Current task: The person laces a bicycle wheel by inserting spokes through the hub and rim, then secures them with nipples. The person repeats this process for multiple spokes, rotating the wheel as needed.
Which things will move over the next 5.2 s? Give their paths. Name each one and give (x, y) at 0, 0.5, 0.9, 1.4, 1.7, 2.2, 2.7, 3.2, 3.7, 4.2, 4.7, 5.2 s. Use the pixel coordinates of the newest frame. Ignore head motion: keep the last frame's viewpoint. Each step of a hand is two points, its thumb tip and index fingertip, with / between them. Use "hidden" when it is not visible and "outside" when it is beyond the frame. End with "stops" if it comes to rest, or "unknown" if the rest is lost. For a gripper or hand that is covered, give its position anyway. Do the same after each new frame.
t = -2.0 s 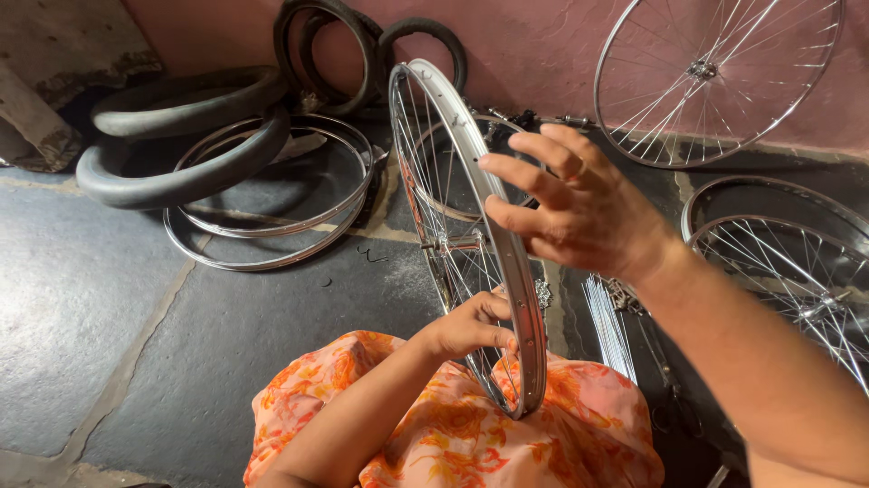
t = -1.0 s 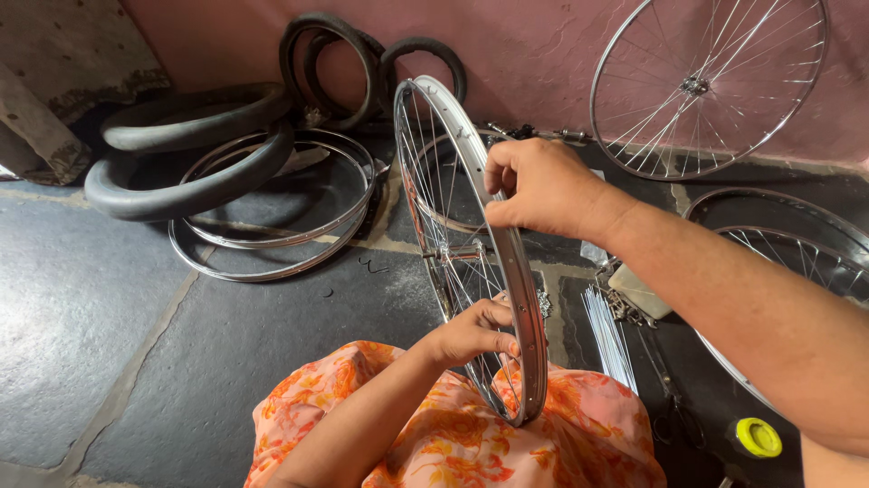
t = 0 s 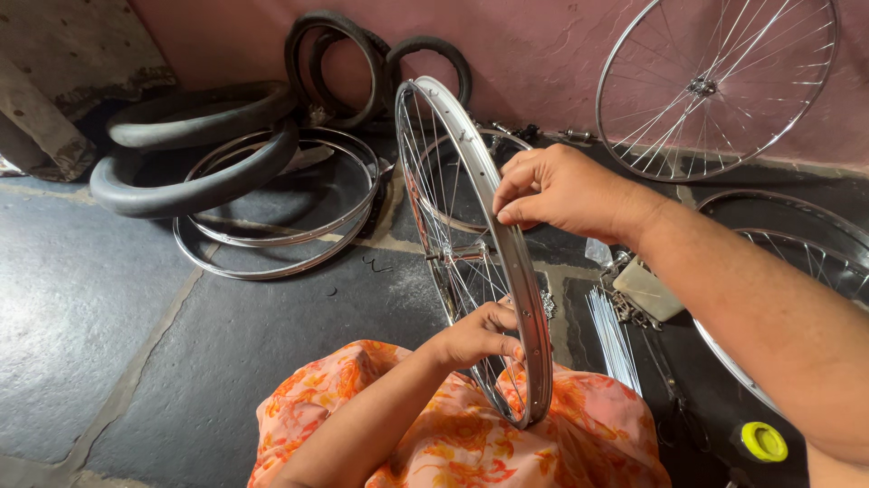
partly laced silver bicycle wheel: (464, 253) (469, 254) (468, 254) (469, 254) (473, 253) (472, 254) (470, 239) (474, 238) (473, 239) stops
left hand: (522, 359)/(536, 347) (523, 361)/(538, 347) (518, 358)/(532, 347) (519, 362)/(535, 349) (527, 363)/(541, 350) (528, 359)/(536, 354) (513, 354)/(533, 345) (518, 347)/(521, 337) (523, 343)/(531, 347) (527, 347)/(536, 349) (509, 321)/(507, 313) (518, 317)/(526, 311)
right hand: (502, 220)/(496, 216) (502, 133)/(503, 129) (462, 128)/(465, 139) (451, 162)/(464, 131) (469, 170)/(475, 135) (468, 177)/(469, 136) (545, 308)/(553, 273) (532, 366)/(537, 348) (541, 378)/(526, 369) (545, 385)/(534, 367) (543, 386)/(527, 370) (542, 385)/(526, 364)

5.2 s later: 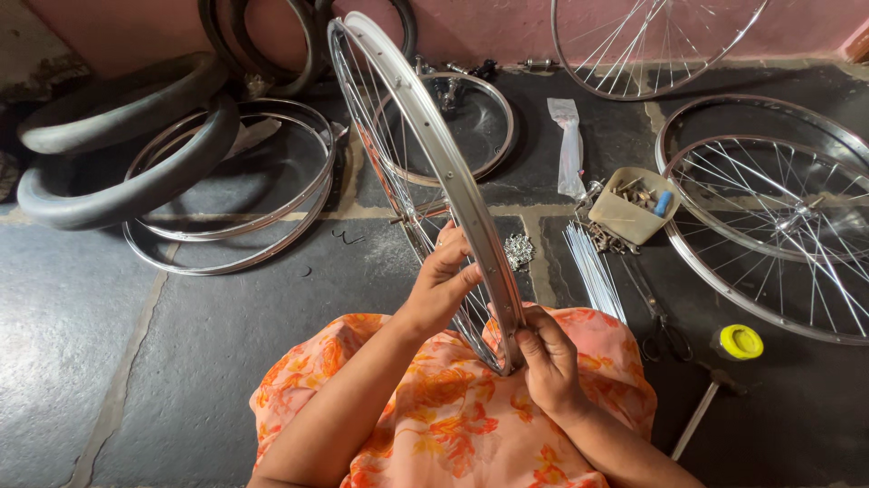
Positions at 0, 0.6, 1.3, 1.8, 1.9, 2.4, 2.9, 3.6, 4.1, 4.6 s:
partly laced silver bicycle wheel: (428, 201) (429, 199) (426, 199) (381, 180) (371, 174) (377, 181) (402, 188) (404, 186) (393, 183) (390, 183)
thin metal spoke: hidden hidden hidden hidden hidden hidden (644, 266) (504, 208) (479, 215) (477, 215)
left hand: (486, 269)/(494, 261) (473, 285)/(466, 280) (505, 334)/(508, 324) (397, 249)/(351, 190) (367, 247)/(331, 183) (362, 279)/(335, 201) (370, 320)/(355, 261) (318, 232)/(293, 185) (280, 236)/(249, 181) (283, 240)/(249, 186)
right hand: (522, 330)/(504, 313) (520, 339)/(517, 317) (516, 343)/(518, 334) (475, 311)/(458, 303) (503, 273)/(505, 262) (596, 314)/(611, 311) (639, 298)/(641, 292) (562, 214)/(553, 211) (514, 216)/(504, 214) (515, 217)/(505, 214)

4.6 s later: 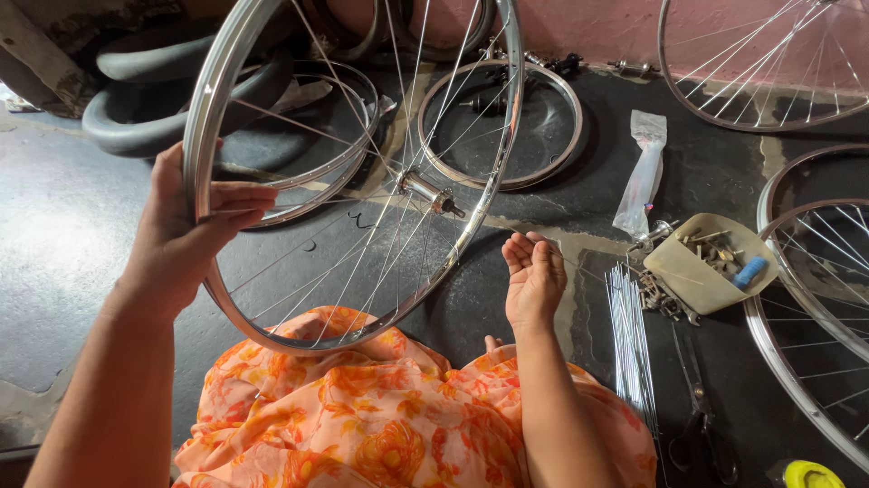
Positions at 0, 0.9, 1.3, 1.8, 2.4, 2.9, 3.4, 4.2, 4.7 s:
partly laced silver bicycle wheel: (387, 174) (386, 177) (383, 175) (391, 176) (404, 177) (424, 183) (401, 185) (393, 188) (389, 188)
thin metal spoke: (500, 230) (495, 232) (495, 228) (503, 218) (509, 207) (453, 199) (346, 169) (310, 161) (327, 168)
left hand: (241, 213)/(212, 144) (235, 238)/(209, 156) (235, 239)/(211, 157) (249, 247)/(229, 175) (239, 245)/(277, 205) (415, 186)/(427, 186) (277, 139)/(284, 138) (317, 122)/(247, 132) (286, 125)/(308, 107)
right hand: (544, 244)/(532, 237) (536, 243)/(523, 238) (542, 244)/(530, 238) (516, 219)/(509, 217) (456, 200)/(469, 186) (458, 207)/(474, 189) (440, 213)/(460, 195) (424, 217)/(445, 200) (424, 218)/(442, 201)

